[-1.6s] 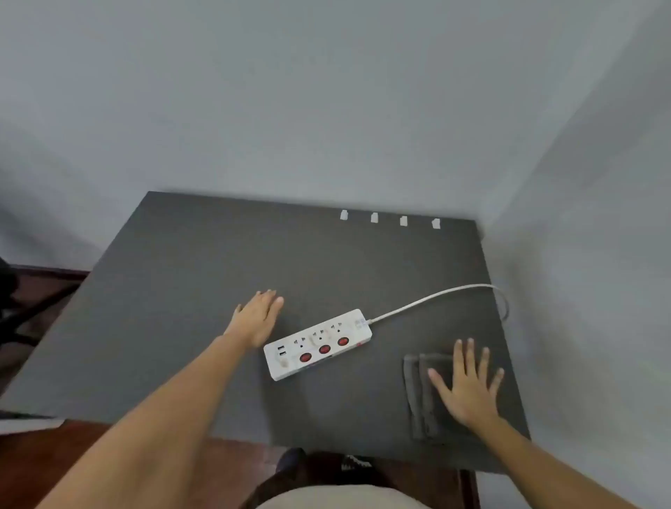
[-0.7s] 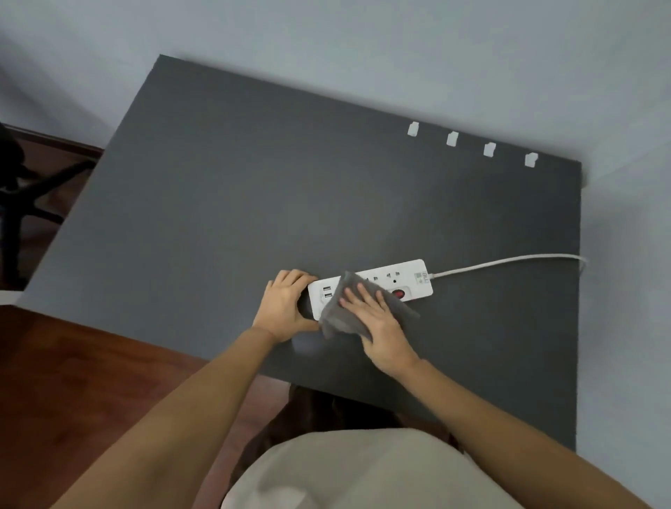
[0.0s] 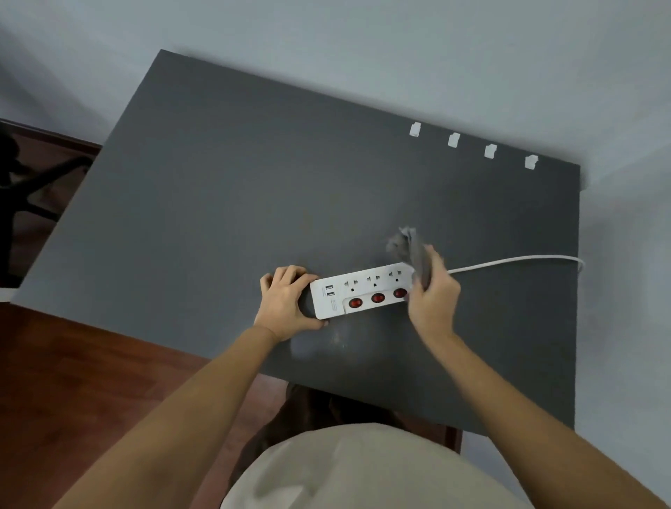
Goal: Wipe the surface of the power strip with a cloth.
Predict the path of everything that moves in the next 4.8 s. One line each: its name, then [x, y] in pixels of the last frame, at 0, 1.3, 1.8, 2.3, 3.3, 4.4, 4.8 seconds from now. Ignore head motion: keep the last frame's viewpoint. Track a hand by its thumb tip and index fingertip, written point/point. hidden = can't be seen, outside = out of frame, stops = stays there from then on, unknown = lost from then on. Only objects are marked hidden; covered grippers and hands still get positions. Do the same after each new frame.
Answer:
white power strip with cord: [372, 289] [371, 291] [373, 289] [372, 291] [375, 292] [397, 290] [413, 284]
gray cloth: [413, 257] [400, 318] [399, 311] [365, 312] [385, 291] [440, 287] [422, 275]
left hand: [328, 322]/[318, 280] [325, 323]/[317, 281] [327, 323]/[320, 281] [325, 324]/[318, 281] [328, 326]/[321, 281] [357, 294]/[355, 276] [376, 284]/[378, 265]
right hand: [420, 280]/[420, 250] [409, 334]/[386, 305] [399, 335]/[387, 297] [374, 332]/[353, 302] [395, 317]/[367, 283] [437, 293]/[444, 265] [417, 286]/[416, 252]

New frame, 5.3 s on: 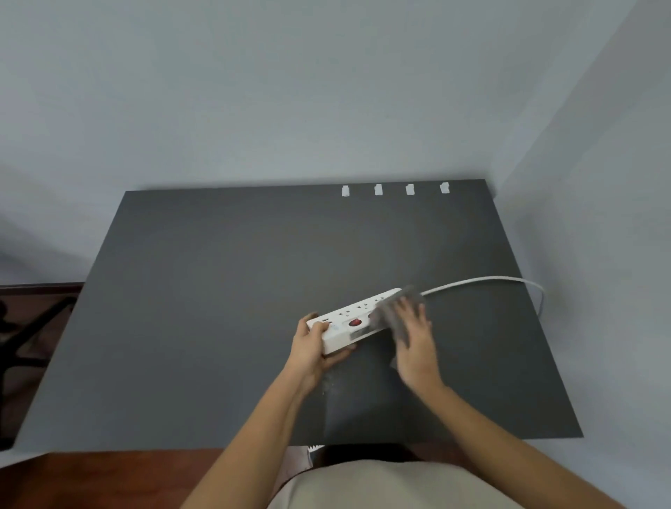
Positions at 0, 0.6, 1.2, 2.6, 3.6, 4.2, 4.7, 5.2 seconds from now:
white power strip with cord: [363, 317] [386, 310] [384, 302] [366, 279] [371, 263] [353, 269] [341, 276] [339, 280]
gray cloth: [398, 315] [409, 285] [429, 272] [418, 255] [391, 280] [409, 263] [436, 269] [438, 289]
left hand: [328, 326]/[323, 316] [354, 318]/[351, 301] [339, 311]/[337, 289] [323, 292]/[318, 280] [338, 286]/[333, 275] [336, 305]/[314, 278] [313, 303]/[306, 271] [310, 306]/[299, 272]
right hand: [405, 336]/[397, 298] [408, 277]/[409, 264] [427, 252]/[428, 279] [410, 260]/[433, 245] [414, 251]/[382, 263] [401, 250]/[404, 262] [427, 254]/[444, 250] [429, 277]/[438, 271]

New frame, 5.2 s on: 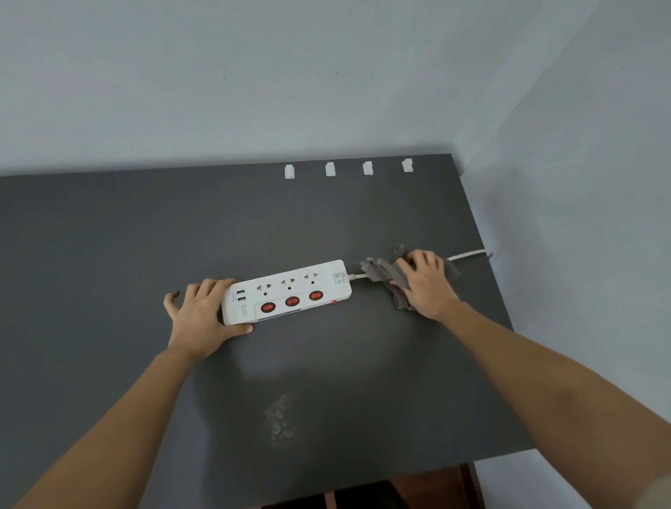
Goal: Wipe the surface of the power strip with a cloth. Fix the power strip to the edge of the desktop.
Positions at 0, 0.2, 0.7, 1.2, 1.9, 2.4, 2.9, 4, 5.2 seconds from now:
white power strip with cord: [286, 293] [285, 289] [285, 289] [285, 289] [285, 289] [285, 287] [227, 210] [203, 175] [204, 173]
gray cloth: [401, 276] [471, 263] [416, 349] [337, 365] [285, 411] [288, 425] [288, 425] hidden hidden
left hand: [251, 326]/[234, 283] [250, 324]/[232, 283] [201, 315]/[205, 312] [211, 355]/[213, 363] [245, 422]/[251, 398] [319, 287]/[302, 255] [265, 210]/[261, 184] [278, 165]/[257, 157] [351, 162]/[348, 165]
right hand: [394, 280]/[403, 269] [474, 261]/[478, 260] [426, 346]/[443, 316] [319, 380]/[346, 348] [329, 407]/[318, 385] [411, 272]/[410, 262] [346, 207]/[346, 206] [292, 166]/[294, 165] [366, 160]/[368, 169]

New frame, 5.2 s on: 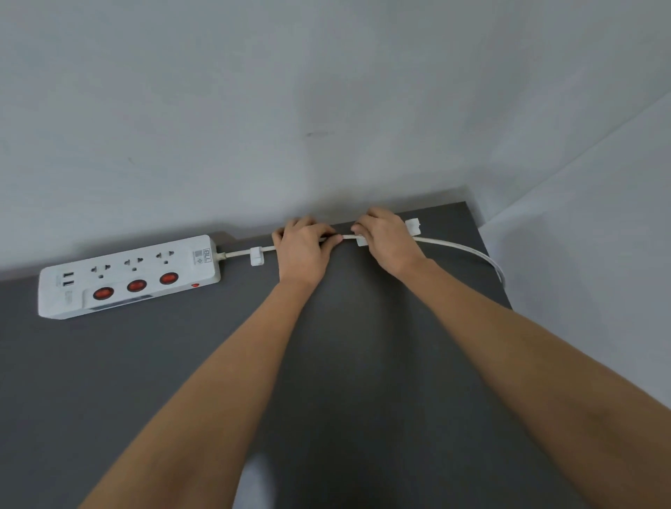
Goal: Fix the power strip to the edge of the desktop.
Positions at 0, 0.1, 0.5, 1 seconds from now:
left hand: [337, 232]/[334, 233] [337, 231]/[333, 231] [393, 228]/[384, 226] [349, 231]/[333, 212]
right hand: [357, 226]/[361, 235] [354, 227]/[359, 234] [409, 223]/[409, 223] [416, 243]/[430, 217]

